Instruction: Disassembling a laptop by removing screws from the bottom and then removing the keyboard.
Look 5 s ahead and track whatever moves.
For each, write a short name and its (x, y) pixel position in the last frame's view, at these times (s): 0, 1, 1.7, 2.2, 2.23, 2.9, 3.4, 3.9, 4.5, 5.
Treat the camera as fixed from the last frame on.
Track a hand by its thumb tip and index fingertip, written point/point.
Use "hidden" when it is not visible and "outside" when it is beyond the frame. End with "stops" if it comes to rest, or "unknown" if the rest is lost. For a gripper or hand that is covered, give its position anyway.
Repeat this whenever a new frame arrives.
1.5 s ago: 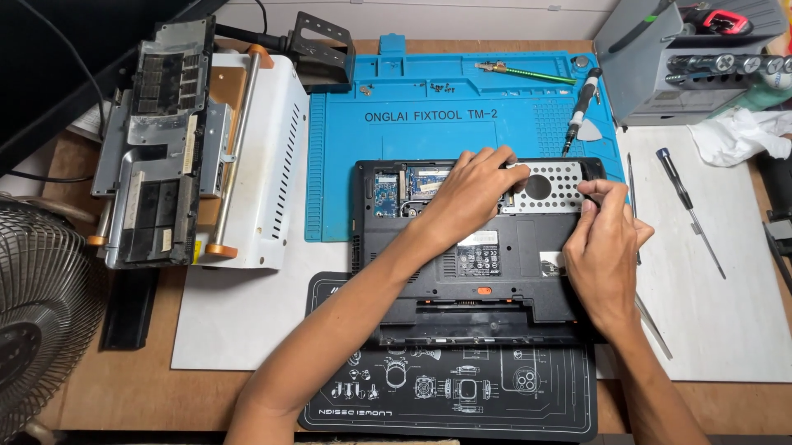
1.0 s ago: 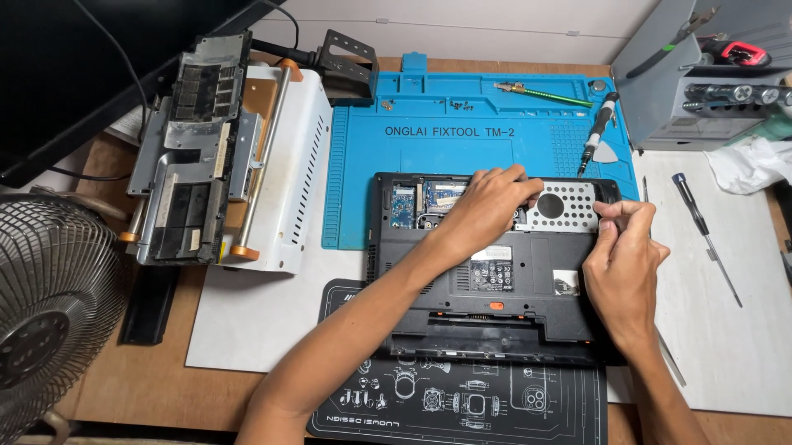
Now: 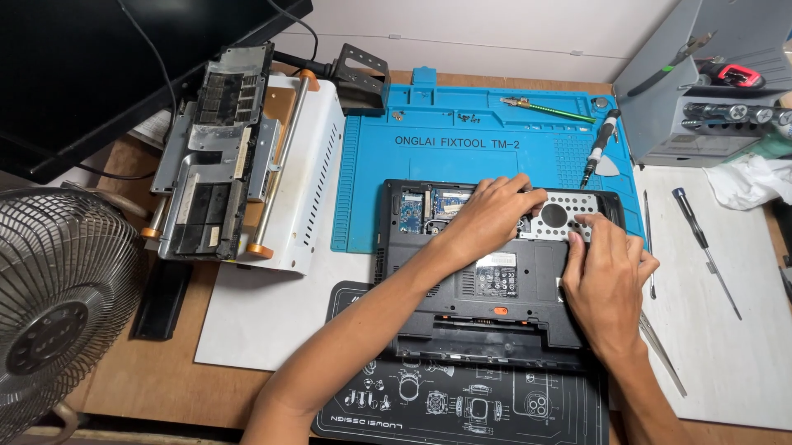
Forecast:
metal tweezers: (661, 351) (661, 351) (661, 351) (661, 351) (661, 351) (655, 316) (701, 253) (691, 181) (626, 221) (622, 228)
left hand: (502, 212)/(538, 206) (504, 212)/(533, 211) (506, 208)/(532, 213) (505, 211)/(530, 212) (503, 210)/(530, 211) (489, 209)/(532, 200) (534, 202)/(545, 194) (533, 215)/(554, 211) (516, 198)/(534, 194) (523, 218)/(534, 212)
right hand: (576, 238)/(578, 225) (555, 243)/(554, 230) (552, 240)/(554, 231) (554, 244)/(546, 236) (555, 244)/(546, 236) (660, 332)/(662, 338) (702, 263)/(703, 241) (669, 184)/(671, 166) (599, 215)/(603, 207) (592, 221)/(597, 212)

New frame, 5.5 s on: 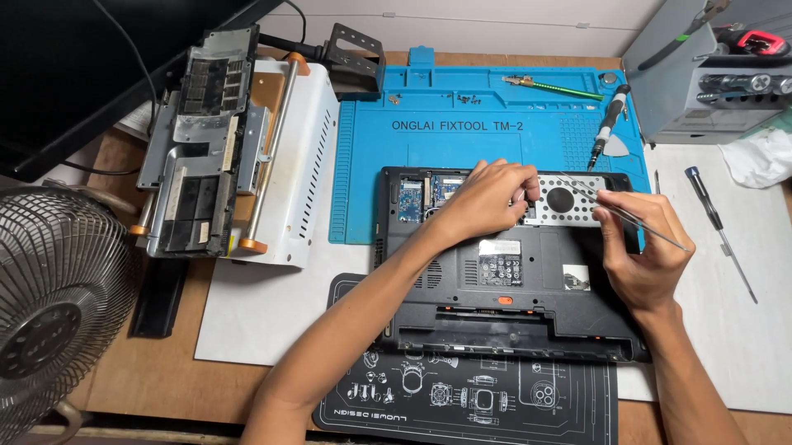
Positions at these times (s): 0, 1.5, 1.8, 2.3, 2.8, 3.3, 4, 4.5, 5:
metal tweezers: (629, 216) (618, 218) (607, 229) (593, 236) (592, 236) stops
left hand: (518, 200)/(531, 203) (523, 201)/(539, 203) (517, 187)/(532, 196) (519, 186)/(532, 190) (518, 186)/(530, 190) (519, 189)/(530, 189) (519, 191)/(530, 174) stops
right hand: (601, 204)/(606, 195) (592, 209)/(600, 202) (586, 218)/(589, 212) (565, 225)/(565, 230) (564, 225)/(561, 231) (566, 223)/(561, 231) (568, 224)/(564, 232) stops

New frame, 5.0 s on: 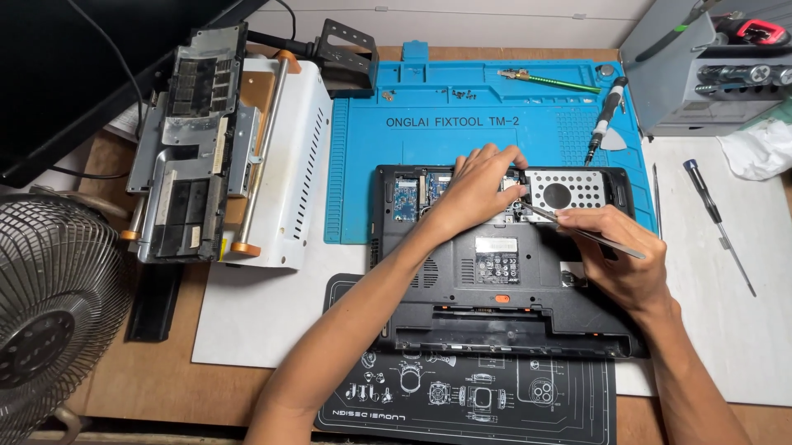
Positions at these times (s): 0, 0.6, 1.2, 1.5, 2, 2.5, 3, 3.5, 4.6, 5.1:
right hand: (567, 226)/(562, 224) (561, 231)/(558, 226) (563, 230)/(569, 221) (566, 230)/(578, 219) (556, 232)/(572, 216) (562, 225)/(571, 215) stops

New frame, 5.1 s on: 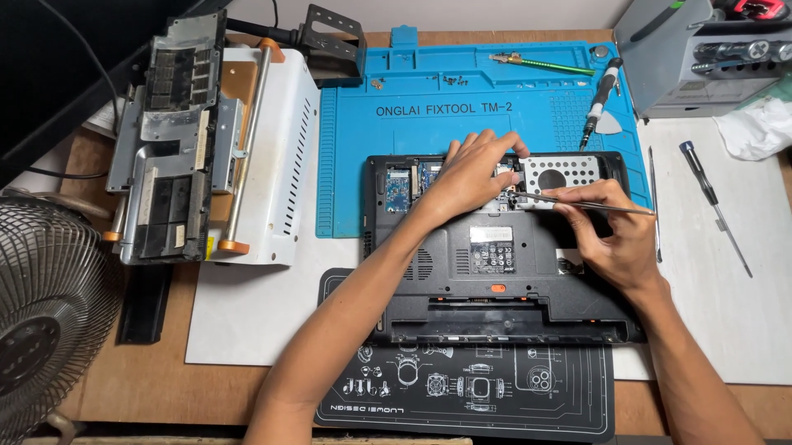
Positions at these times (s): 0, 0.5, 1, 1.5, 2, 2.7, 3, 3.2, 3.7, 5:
metal tweezers: (584, 204) (585, 202) (575, 208) (576, 207) (586, 214) (637, 217) (723, 136) (705, 155) (678, 182) (675, 190)
black screwdriver with blue cap: (715, 206) (715, 206) (715, 206) (715, 206) (715, 206) (715, 206) (715, 206) (715, 206) (715, 206) (791, 201)
left hand: (519, 178)/(524, 162) (520, 178)/(523, 163) (516, 180)/(524, 158) (516, 179)/(524, 158) (519, 177)/(525, 160) (518, 177)/(525, 161) (521, 177)/(526, 162) (518, 177)/(525, 163) (514, 176)/(525, 162) (503, 174)/(523, 159)
right hand: (561, 206)/(563, 195) (560, 206)/(564, 197) (548, 202)/(551, 205) (546, 202)/(552, 203) (561, 212)/(567, 203) (623, 203)/(624, 204) (725, 160)/(711, 141) (712, 172)/(713, 168) (675, 195)/(684, 198) (733, 164)/(739, 144)

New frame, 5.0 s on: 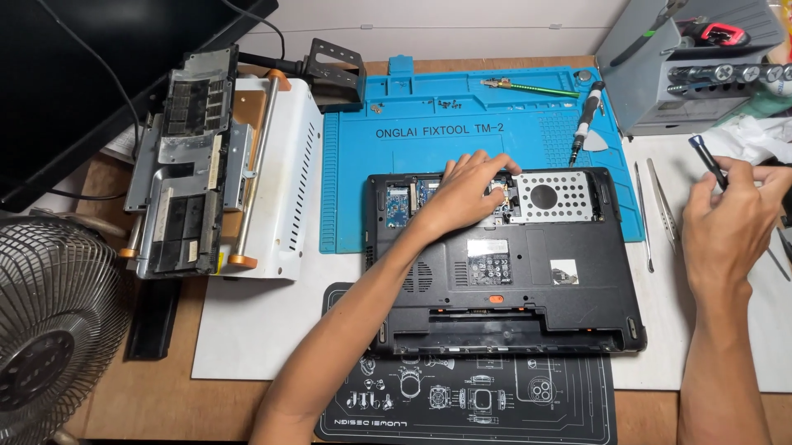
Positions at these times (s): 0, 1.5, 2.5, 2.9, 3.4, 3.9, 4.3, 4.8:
black screwdriver with blue cap: (740, 204) (662, 193) (657, 194) (655, 196) (647, 197) stops
right hand: (714, 178)/(718, 160) (636, 175)/(638, 157) (631, 177)/(631, 160) (628, 177)/(629, 159) stops

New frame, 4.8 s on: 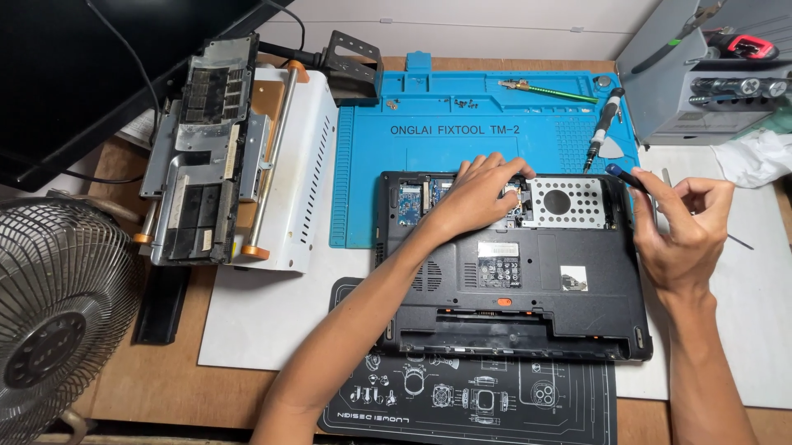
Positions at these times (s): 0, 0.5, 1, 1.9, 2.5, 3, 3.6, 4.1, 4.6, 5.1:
black screwdriver with blue cap: (677, 206) (653, 195) (576, 119) (539, 97) (543, 95) (546, 102) (547, 102) (551, 100) (549, 164) (537, 214)
left hand: (512, 194)/(531, 179) (513, 191)/(529, 178) (439, 138)/(448, 133) (438, 137)/(445, 130) (444, 137)/(449, 128) (467, 123)/(463, 103) (464, 124)/(461, 101) (470, 122)/(463, 90) (447, 202)/(452, 166) (459, 266)/(453, 236)
right hand: (639, 185)/(641, 169) (650, 183)/(649, 186) (599, 121)/(607, 117) (568, 89)/(572, 84) (570, 92)/(573, 90) (568, 97)/(572, 96) (575, 98)/(580, 92) (584, 96)/(588, 90) (586, 158)/(589, 147) (569, 205)/(568, 192)

